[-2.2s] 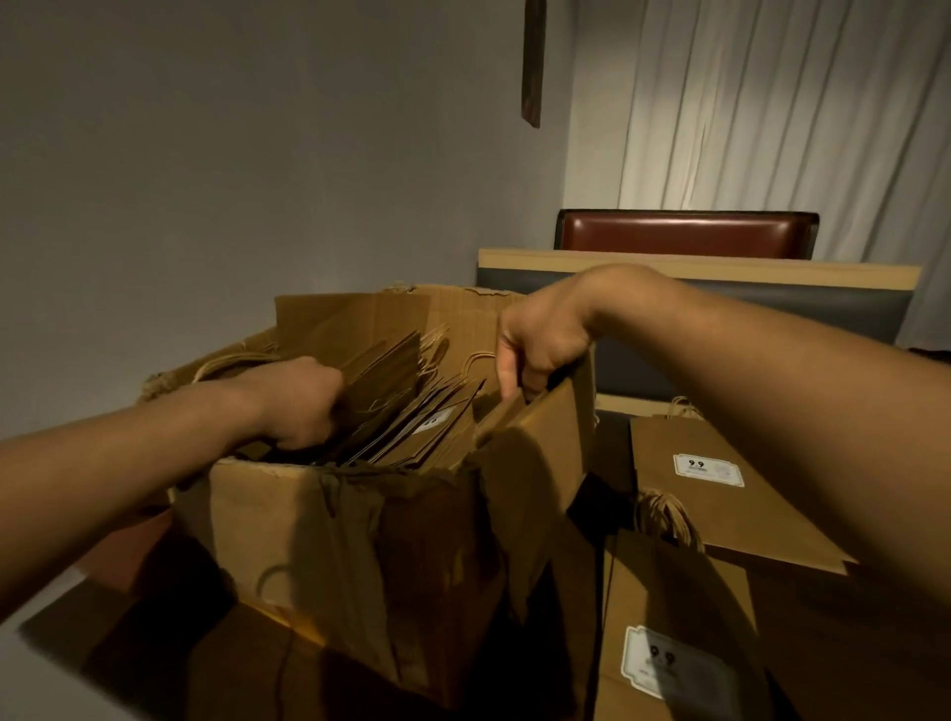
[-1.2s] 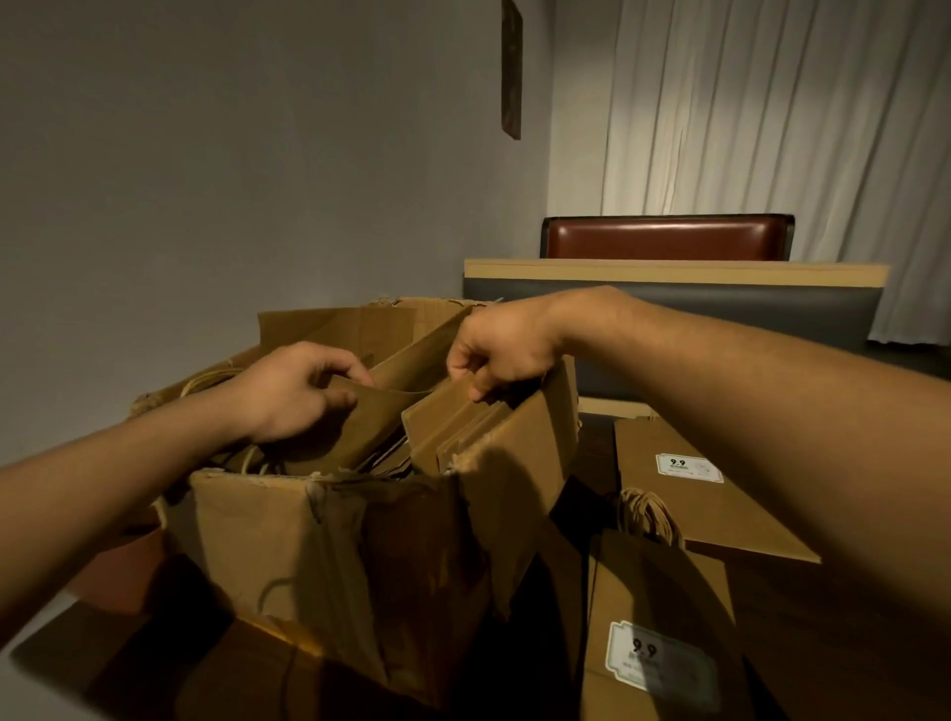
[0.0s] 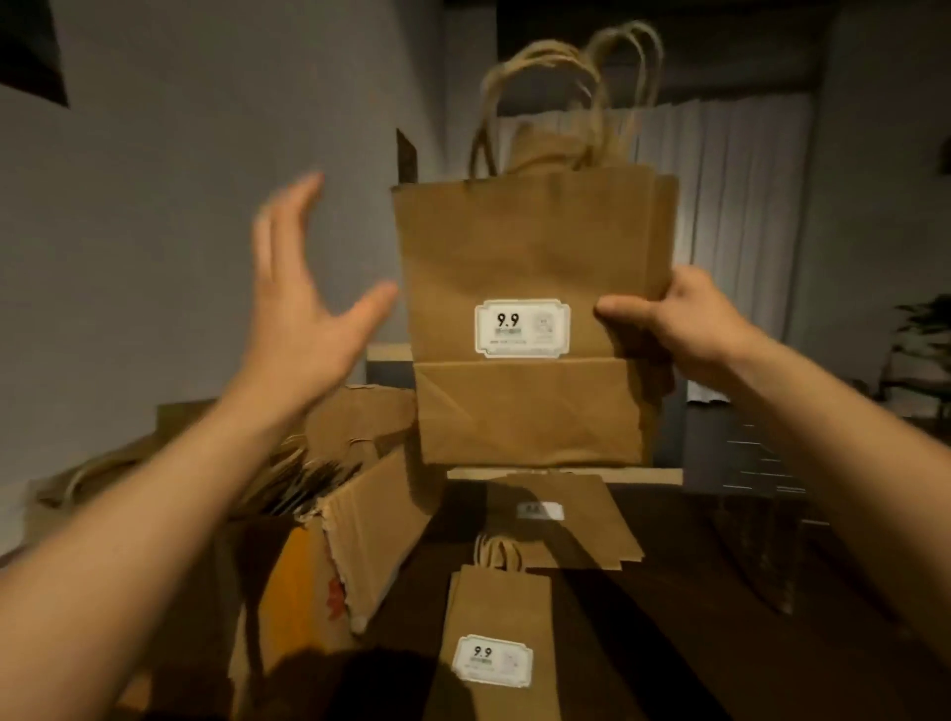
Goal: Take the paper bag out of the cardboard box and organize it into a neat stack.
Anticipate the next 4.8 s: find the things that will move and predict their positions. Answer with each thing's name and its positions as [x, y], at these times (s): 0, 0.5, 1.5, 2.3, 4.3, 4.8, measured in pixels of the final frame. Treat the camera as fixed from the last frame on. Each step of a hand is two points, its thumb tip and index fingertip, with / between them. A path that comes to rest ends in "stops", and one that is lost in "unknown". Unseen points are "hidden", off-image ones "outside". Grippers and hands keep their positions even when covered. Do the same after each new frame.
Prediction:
bunch of wide brown paper bags: [532, 320] [630, 525] [602, 599] [599, 579] [576, 474] [553, 511]
left hand: [401, 282]/[329, 181] [574, 534]/[567, 501] [502, 561]/[504, 564] [491, 564]/[504, 555] unknown
right hand: [595, 299]/[603, 283] [691, 484]/[690, 451] [652, 524]/[654, 536] [641, 528]/[632, 536] [614, 455]/[613, 440] [587, 502]/[603, 456]

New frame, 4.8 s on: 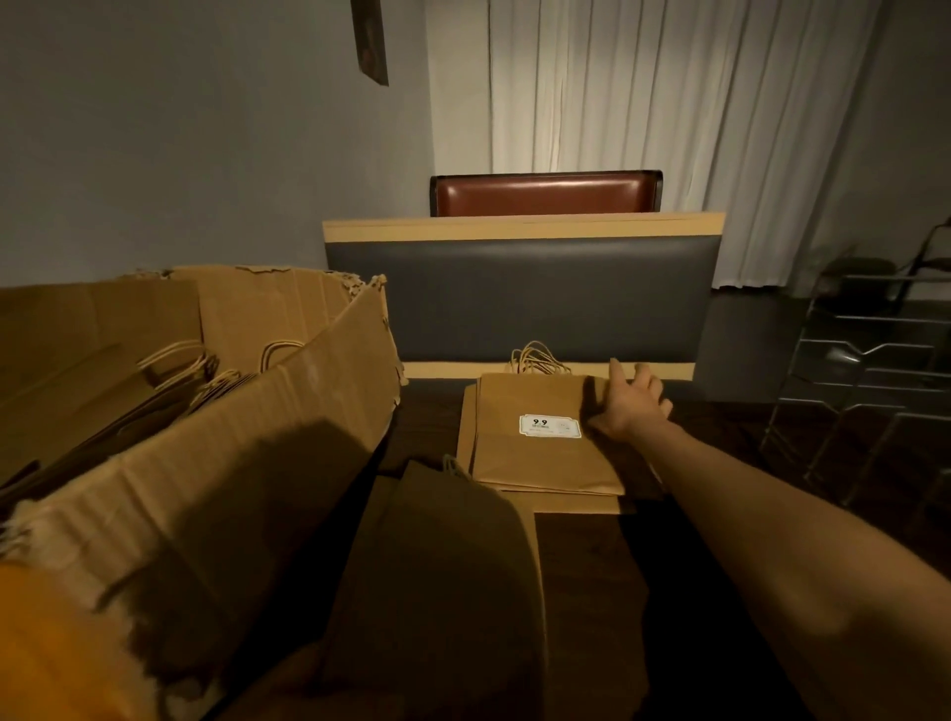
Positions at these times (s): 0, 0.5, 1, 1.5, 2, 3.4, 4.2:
bunch of wide brown paper bags: [544, 434] [503, 467] stops
bunch of narrow brown paper bags: hidden [511, 666] [553, 700] [466, 673] outside [473, 630] [504, 602]
stack of narrow brown paper bags: hidden hidden hidden hidden outside outside [490, 662]
right hand: [589, 421]/[613, 361] [598, 572]/[574, 576] [619, 654]/[641, 628] [810, 636]/[755, 583] [909, 531]/[796, 526] [537, 625]/[586, 518] [609, 662]/[582, 616]

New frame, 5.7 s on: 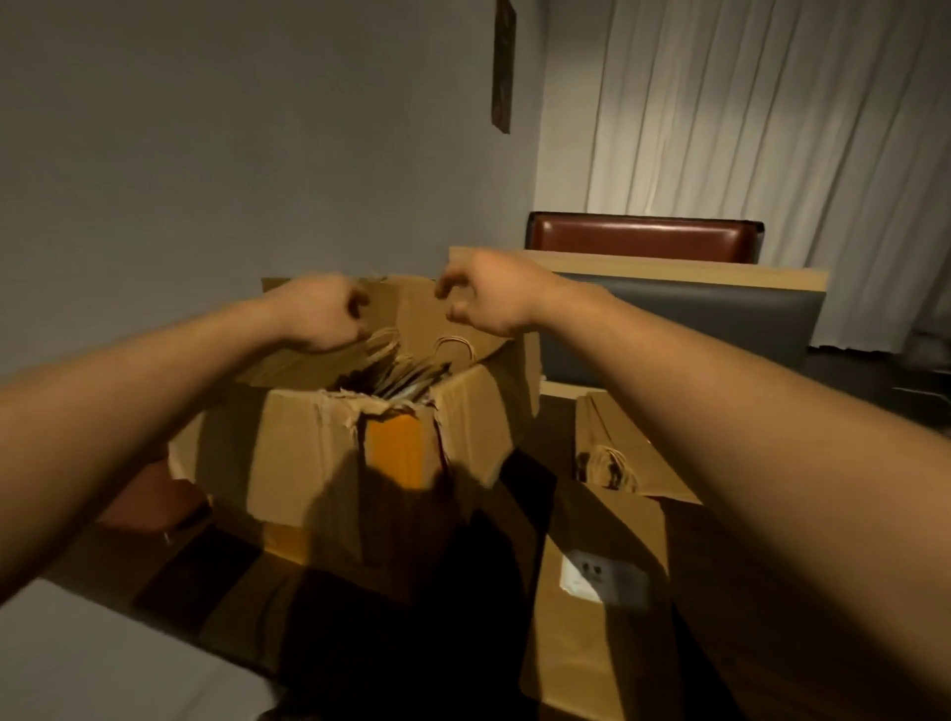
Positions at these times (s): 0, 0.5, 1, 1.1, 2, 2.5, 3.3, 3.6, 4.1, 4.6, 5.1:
bunch of wide brown paper bags: hidden hidden hidden hidden hidden hidden [483, 340] [439, 308] [488, 132] [744, 429] [874, 537]
bunch of narrow brown paper bags: [398, 381] [389, 393] [382, 404] [386, 395] [407, 357] [407, 361] [423, 304] [377, 275] outside [569, 305] [577, 387]

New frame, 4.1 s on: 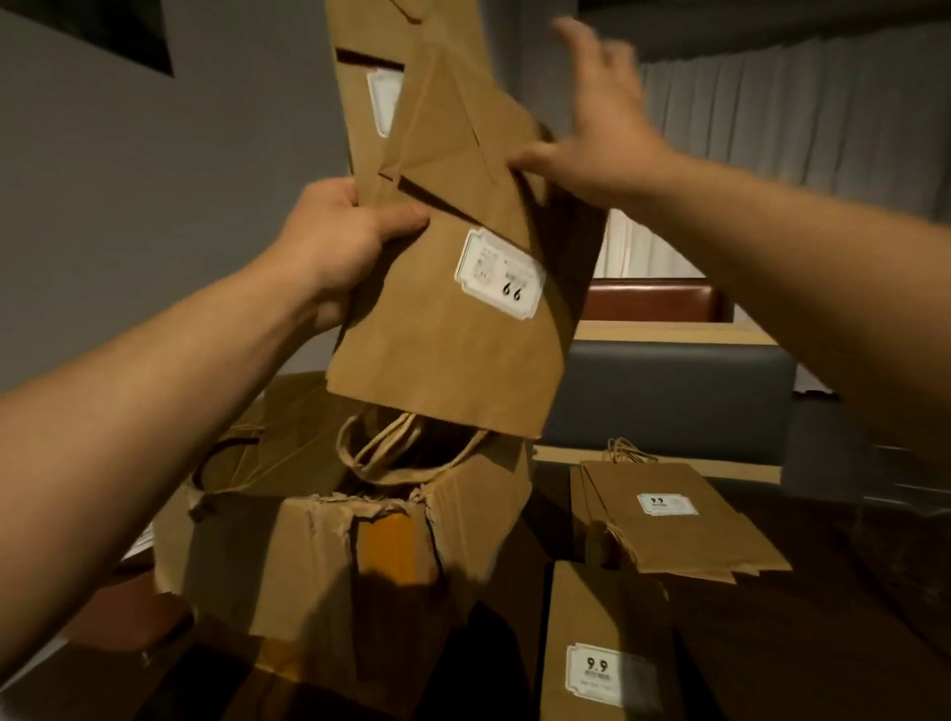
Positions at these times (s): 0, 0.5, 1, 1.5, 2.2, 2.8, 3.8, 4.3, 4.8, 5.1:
bunch of wide brown paper bags: [468, 268] [932, 583] outside outside outside [901, 700] [733, 498] [772, 528] stops
bunch of narrow brown paper bags: [379, 104] [561, 399] [579, 476] [635, 603] [634, 712] outside [596, 531] [619, 507] [744, 616] [763, 630]
left hand: [429, 212]/[430, 204] [612, 440]/[627, 449] [646, 548]/[630, 536] [623, 562]/[633, 557] [626, 576]/[645, 595] [683, 666]/[695, 637] [586, 501]/[579, 473] [607, 488]/[594, 454] [699, 578]/[684, 527] [677, 625]/[654, 561]
right hand: [501, 158]/[547, 40] [812, 429]/[800, 419] outside/[946, 525] outside/[944, 556] [748, 504]/[706, 501] [784, 529]/[863, 461] [757, 482]/[743, 473] [684, 433]/[674, 458] [812, 571]/[818, 536] [888, 562]/[888, 543]

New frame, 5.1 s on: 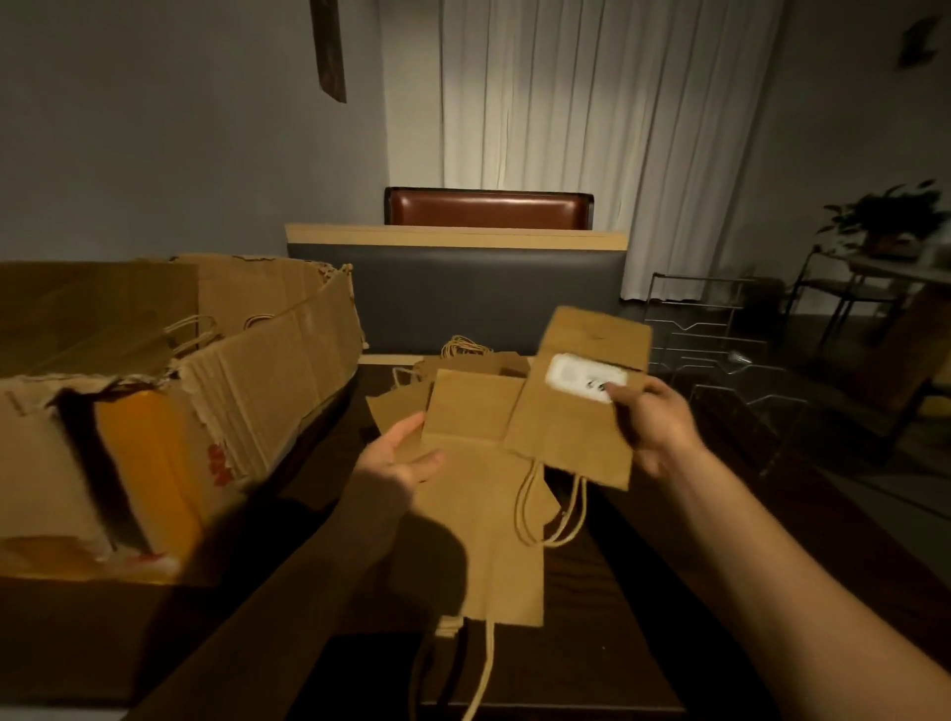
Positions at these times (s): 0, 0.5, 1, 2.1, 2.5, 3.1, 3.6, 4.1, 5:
bunch of narrow brown paper bags: [513, 453] [533, 446] [515, 440] [531, 420] [487, 413] [526, 419] [526, 382] [523, 451] [562, 414]
left hand: [442, 458]/[432, 413] [430, 433]/[447, 405] [483, 421]/[461, 419] [466, 413]/[460, 418] [458, 398]/[465, 392] [443, 416]/[445, 414] [459, 409]/[457, 412] [468, 427]/[466, 429] [544, 419]/[517, 376]
right hand: [604, 391]/[609, 378] [601, 403]/[591, 390] [560, 394]/[551, 384] [580, 384]/[564, 374] [478, 412]/[485, 434] [595, 383]/[585, 377] [601, 353]/[589, 337] [539, 351]/[540, 334] [599, 436]/[606, 390]

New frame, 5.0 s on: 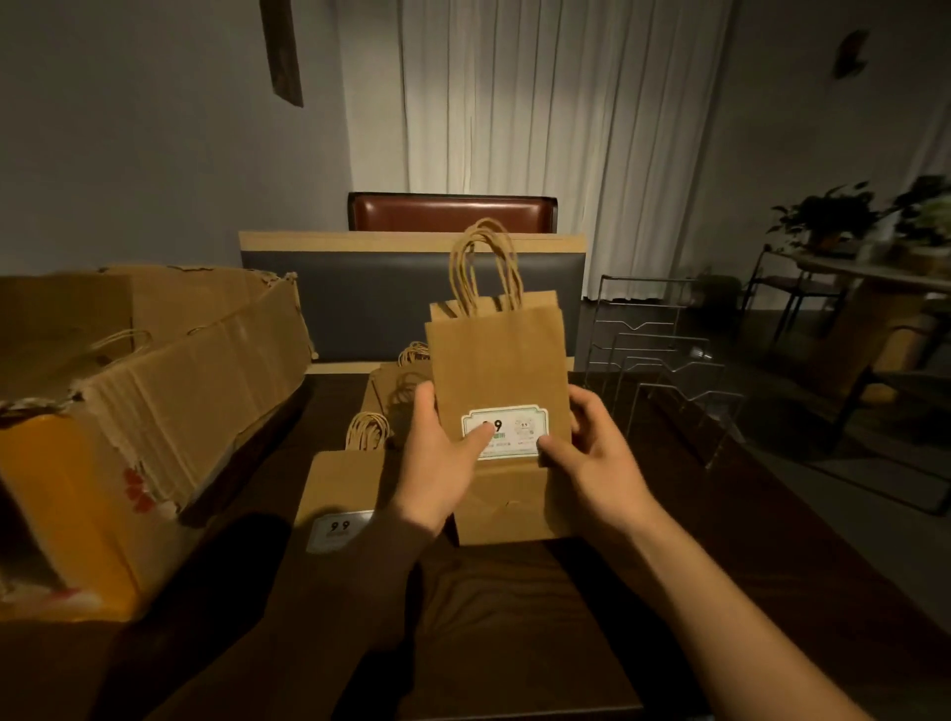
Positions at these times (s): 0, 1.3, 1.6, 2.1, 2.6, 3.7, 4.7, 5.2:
stack of narrow brown paper bags: [342, 538] [342, 538] [339, 558] [342, 510] [397, 476] [352, 537] [326, 459] [326, 459]
bunch of narrow brown paper bags: [505, 419] [363, 516] [351, 543] [350, 505] [400, 474] [348, 536] hidden hidden
left hand: [488, 425]/[460, 383] [338, 538]/[325, 518] [317, 540]/[321, 539] [326, 520]/[323, 470] [386, 547]/[363, 492] [341, 532]/[297, 455] [79, 439]/[73, 431] [126, 395]/[137, 406]
right hand: [542, 440]/[547, 393] [372, 538]/[388, 487] [370, 549]/[379, 511] [379, 524]/[410, 470] [421, 514]/[430, 474] [351, 538]/[407, 451] [232, 379]/[219, 387] [222, 384]/[196, 389]

